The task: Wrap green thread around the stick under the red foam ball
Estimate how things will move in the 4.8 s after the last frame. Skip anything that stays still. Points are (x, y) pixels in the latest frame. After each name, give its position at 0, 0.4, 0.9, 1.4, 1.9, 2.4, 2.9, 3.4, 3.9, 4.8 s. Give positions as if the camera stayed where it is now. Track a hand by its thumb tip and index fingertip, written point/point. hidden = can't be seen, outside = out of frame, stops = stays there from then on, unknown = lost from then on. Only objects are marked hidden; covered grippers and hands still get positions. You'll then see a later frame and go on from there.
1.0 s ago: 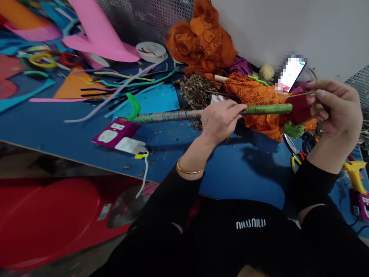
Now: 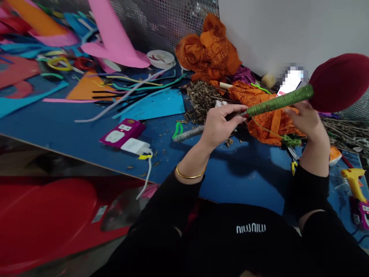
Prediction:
stick with red foam ball: (251, 112) (246, 106) (251, 114) (248, 119) (240, 126) (238, 126) (236, 115) (242, 120) (275, 103) (277, 99)
green thread bundle: (298, 141) (278, 147) (248, 158) (249, 157) (252, 156) (252, 157) (274, 133) (292, 132) (306, 131) (268, 130)
left hand: (244, 117)/(248, 109) (240, 112)/(244, 104) (246, 118)/(249, 111) (249, 119)/(250, 116) (248, 126)/(250, 125) (253, 127)/(257, 124) (243, 118)/(247, 109) (243, 122)/(249, 116) (270, 112)/(275, 101) (278, 109)/(276, 104)

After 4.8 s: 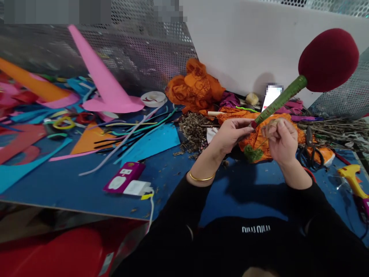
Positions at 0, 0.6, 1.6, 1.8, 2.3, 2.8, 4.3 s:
stick with red foam ball: (257, 122) (261, 124) (254, 134) (253, 133) (250, 134) (234, 120) (220, 101)
green thread bundle: (253, 153) (253, 158) (259, 149) (259, 150) (261, 148) (315, 135) (234, 149)
left hand: (259, 131)/(258, 124) (256, 130)/(261, 124) (255, 134)/(260, 129) (254, 135)/(260, 127) (255, 133)/(262, 128) (237, 122)/(246, 115) (217, 106)/(219, 95)
right hand: (278, 119)/(271, 134) (267, 130)/(257, 141) (270, 118)/(260, 122) (268, 117)/(259, 121) (275, 115)/(270, 124) (316, 115)/(318, 119) (234, 154)/(234, 144)

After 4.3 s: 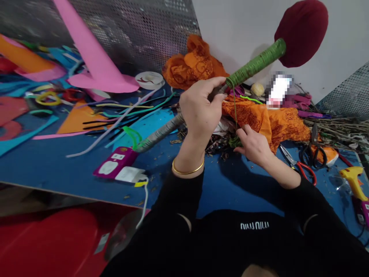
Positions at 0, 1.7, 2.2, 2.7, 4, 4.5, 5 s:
stick with red foam ball: (225, 87) (187, 73) (182, 72) (191, 73) (189, 62) (192, 70) (202, 75)
green thread bundle: (235, 142) (311, 113) (362, 110) (324, 104) (301, 142) (322, 140) (317, 137)
left hand: (221, 93)/(224, 80) (191, 83)/(185, 61) (188, 82)/(180, 59) (194, 82)/(188, 63) (193, 78)/(188, 49) (197, 84)/(193, 57) (205, 86)/(200, 64)
right hand: (235, 147)/(236, 137) (318, 100)/(310, 107) (357, 110)/(364, 107) (327, 104)/(319, 103) (296, 148)/(290, 142) (338, 141)/(333, 145) (318, 146)/(317, 136)

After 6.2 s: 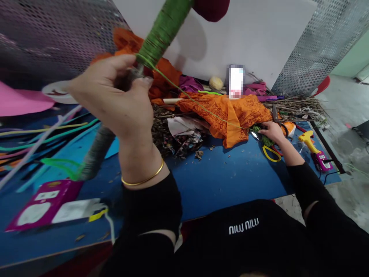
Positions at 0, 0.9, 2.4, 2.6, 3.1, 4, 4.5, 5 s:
stick with red foam ball: (141, 69) (143, 70) (150, 73) (152, 74) (157, 74) (168, 74) (171, 76) (185, 79)
green thread bundle: (262, 135) (254, 142) (253, 143) (253, 141) (253, 140) (263, 138) stops
left hand: (145, 80)/(129, 55) (146, 87)/(142, 57) (156, 85)/(151, 61) (157, 89)/(154, 64) (163, 90)/(159, 65) (168, 86)/(164, 65) (172, 86)/(169, 66) (184, 88)/(185, 70)
right hand: (260, 131)/(260, 128) (255, 135)/(256, 139) (260, 142)/(255, 141) (255, 139)/(251, 139) (260, 135)/(257, 132) (290, 119)/(292, 122) unknown

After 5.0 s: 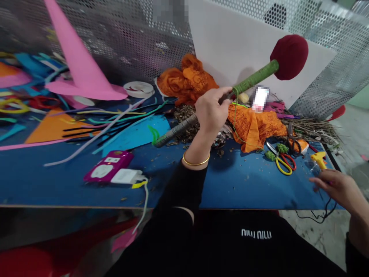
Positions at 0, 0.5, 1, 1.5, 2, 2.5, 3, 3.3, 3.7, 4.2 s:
stick with red foam ball: (229, 95) (235, 103) (222, 107) (243, 113) (240, 106) (244, 109) (250, 112) (244, 116) (239, 122) (237, 123)
left hand: (227, 101)/(231, 89) (235, 105)/(242, 96) (228, 107)/(237, 101) (240, 114)/(251, 110) (236, 108)/(245, 100) (242, 111)/(250, 105) (246, 114)/(250, 110) (247, 117)/(250, 113) (250, 123)/(252, 122) (254, 125)/(256, 124)
right hand: (306, 167)/(305, 160) (247, 114)/(245, 110) (342, 114)/(333, 122) (292, 116)/(295, 111) (240, 117)/(241, 118) (270, 113)/(261, 127) (266, 112)/(261, 126) (277, 103)/(271, 117) (279, 97)/(273, 108) (270, 98)/(264, 104)

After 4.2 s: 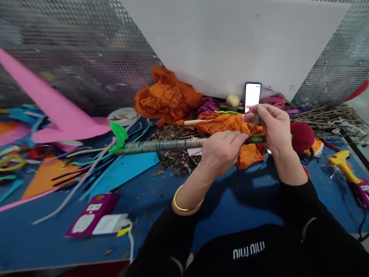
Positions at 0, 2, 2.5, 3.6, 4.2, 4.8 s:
stick with red foam ball: (219, 142) (225, 123) (223, 115) (226, 132) (228, 138) (227, 142)
left hand: (242, 141)/(246, 136) (221, 128)/(227, 116) (219, 126)/(222, 112) (232, 130)/(237, 124) (234, 138)/(240, 134) (242, 140)/(251, 133)
right hand: (255, 102)/(250, 109) (267, 104)/(268, 105) (234, 130)/(232, 138) (244, 127)/(234, 136) (254, 106)/(245, 113) (252, 107)/(248, 116)

